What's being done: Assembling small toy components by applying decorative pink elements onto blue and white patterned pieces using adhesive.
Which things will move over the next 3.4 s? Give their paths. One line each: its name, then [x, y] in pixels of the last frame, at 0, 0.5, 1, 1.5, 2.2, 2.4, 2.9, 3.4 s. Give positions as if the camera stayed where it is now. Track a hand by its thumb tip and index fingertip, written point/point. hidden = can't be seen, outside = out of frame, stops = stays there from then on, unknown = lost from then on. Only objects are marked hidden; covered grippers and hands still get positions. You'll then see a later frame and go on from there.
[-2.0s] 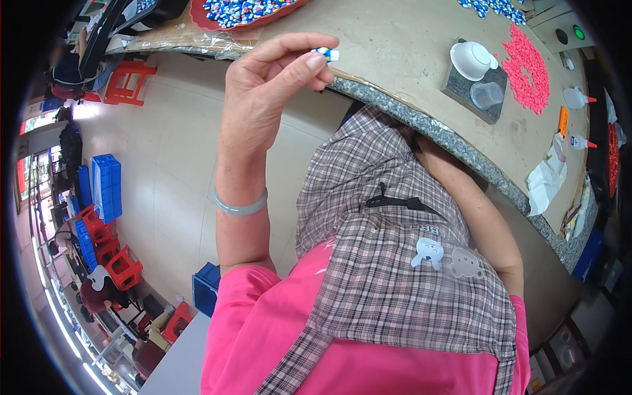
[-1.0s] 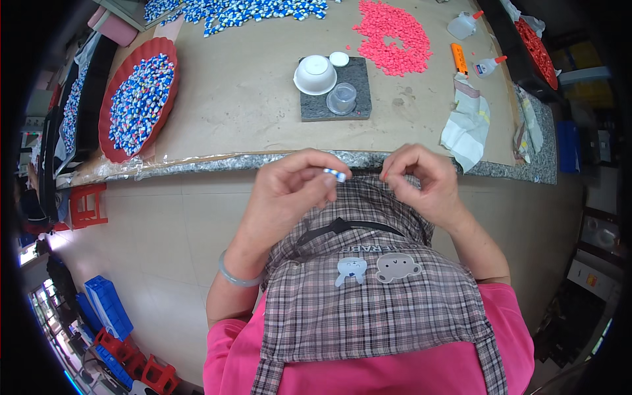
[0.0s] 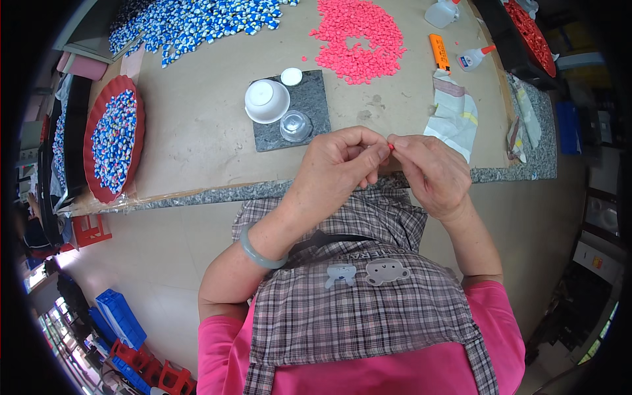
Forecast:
blue and white toy piece: [365, 164] [368, 152] [360, 159] [301, 177] [274, 166] [275, 163] [283, 153] [299, 153]
tiny pink decoration: [391, 146] [389, 151] [383, 156] [344, 131] [315, 126] [313, 126] [314, 139] [305, 147]
left hand: [383, 151]/[388, 153] [381, 156]/[380, 150] [372, 161]/[370, 152] [309, 183]/[316, 171] [272, 169]/[275, 152] [272, 169]/[272, 151] [279, 165]/[277, 142] [297, 160]/[293, 142]
right hand: [398, 151]/[399, 139] [394, 154]/[394, 145] [386, 158]/[388, 152] [347, 129]/[349, 132] [317, 121]/[321, 125] [314, 122]/[321, 125] [316, 137]/[321, 138] [311, 150]/[315, 150]

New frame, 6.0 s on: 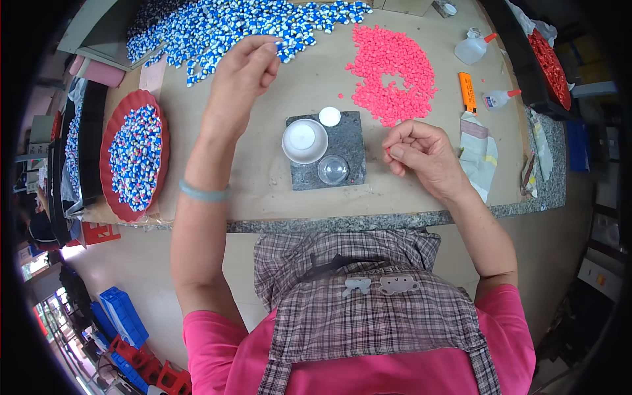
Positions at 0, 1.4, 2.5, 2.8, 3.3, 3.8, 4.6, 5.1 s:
blue and white toy piece: hidden [252, 180] [294, 194] hidden hidden hidden hidden hidden
blue and white toy piece: [278, 44] [281, 161] [334, 177] [337, 179] [330, 184] [245, 152] hidden hidden
blue and white toy piece: hidden hidden hidden hidden hidden hidden [286, 59] [275, 82]
tiny pink decoration: [388, 151] [354, 167] [343, 182] [342, 182] [337, 184] hidden hidden hidden
left hand: [273, 48]/[281, 46] [276, 170]/[281, 149] [327, 191]/[329, 169] [328, 189]/[333, 170] [325, 191]/[327, 173] [244, 150]/[255, 126] [283, 64]/[284, 55] [276, 85]/[270, 81]
right hand: [392, 151]/[386, 147] [357, 169]/[363, 147] [349, 182]/[360, 157] [347, 181]/[361, 160] [346, 184]/[360, 172] [403, 134]/[407, 127] [405, 140]/[399, 129] [392, 138]/[388, 129]

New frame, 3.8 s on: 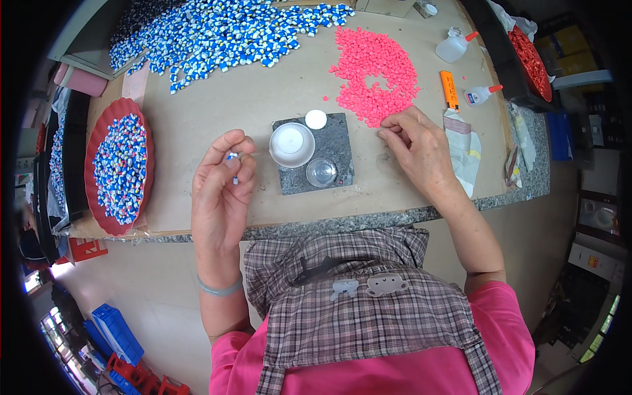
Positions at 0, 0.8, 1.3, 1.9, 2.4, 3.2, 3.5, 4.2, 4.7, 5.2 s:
blue and white toy piece: [232, 158] hidden hidden hidden [232, 147] [235, 169] [241, 176] [277, 196] hidden hidden
blue and white toy piece: hidden [268, 62] [259, 85] [245, 119] [252, 134] [261, 156] [272, 163] [315, 172] [333, 179] [333, 183]
tiny pink decoration: hidden [372, 131] [364, 130] [365, 137] [356, 158] [341, 171] [339, 172] [342, 175] [341, 180] [346, 198]
left hand: [232, 155]/[241, 131] [266, 67]/[267, 58] [260, 89]/[254, 85] [240, 123]/[255, 115] [250, 142]/[260, 126] [256, 165]/[264, 146] [270, 174]/[275, 153] [312, 185]/[313, 160] [329, 188]/[331, 166] [329, 189]/[330, 170]
right hand: [388, 134]/[391, 126] [389, 139]/[384, 128] [377, 138]/[373, 129] [376, 138]/[376, 133] [362, 155]/[356, 150] [342, 175]/[352, 153] [345, 172]/[353, 155] [346, 174]/[356, 151] [346, 181]/[360, 159] [348, 182]/[358, 169]

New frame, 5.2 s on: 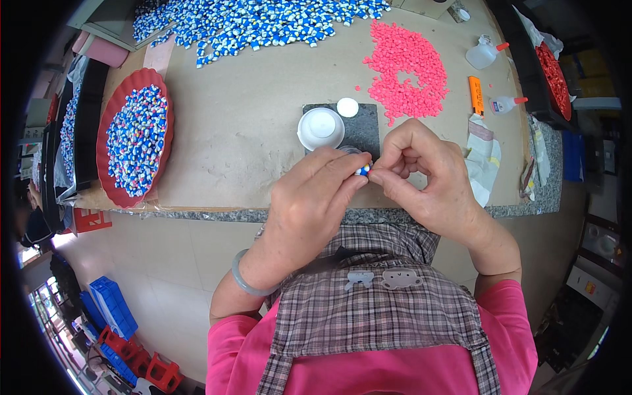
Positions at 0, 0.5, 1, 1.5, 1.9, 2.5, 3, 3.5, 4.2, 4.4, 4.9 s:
blue and white toy piece: hidden hidden [283, 181] [267, 175] hidden hidden hidden hidden hidden hidden hidden
blue and white toy piece: [363, 171] [370, 200] [306, 176] [269, 155] [233, 126] hidden hidden hidden hidden hidden [269, 63]
blue and white toy piece: hidden hidden hidden hidden hidden hidden hidden hidden hidden [316, 49] [295, 58]
tiny pink decoration: [374, 187] [376, 204] [307, 178] hidden hidden hidden hidden hidden hidden hidden hidden
left hand: [357, 177]/[361, 157] [366, 208]/[371, 188] [299, 178]/[310, 155] [257, 148]/[275, 140] [233, 96]/[251, 92] [284, 48]/[277, 40] [300, 38]/[283, 36] [305, 42]/[300, 40] [318, 51]/[315, 47] [318, 53]/[321, 43] [301, 61]/[292, 56]
right hand: [377, 172]/[390, 160] [377, 207]/[405, 193] [398, 128]/[395, 121] [428, 129]/[425, 124] [425, 136]/[428, 131] [430, 139]/[423, 130] [431, 142]/[425, 135] [423, 146]/[426, 142] [430, 145]/[428, 138] [425, 146]/[425, 141] [426, 151]/[427, 145]

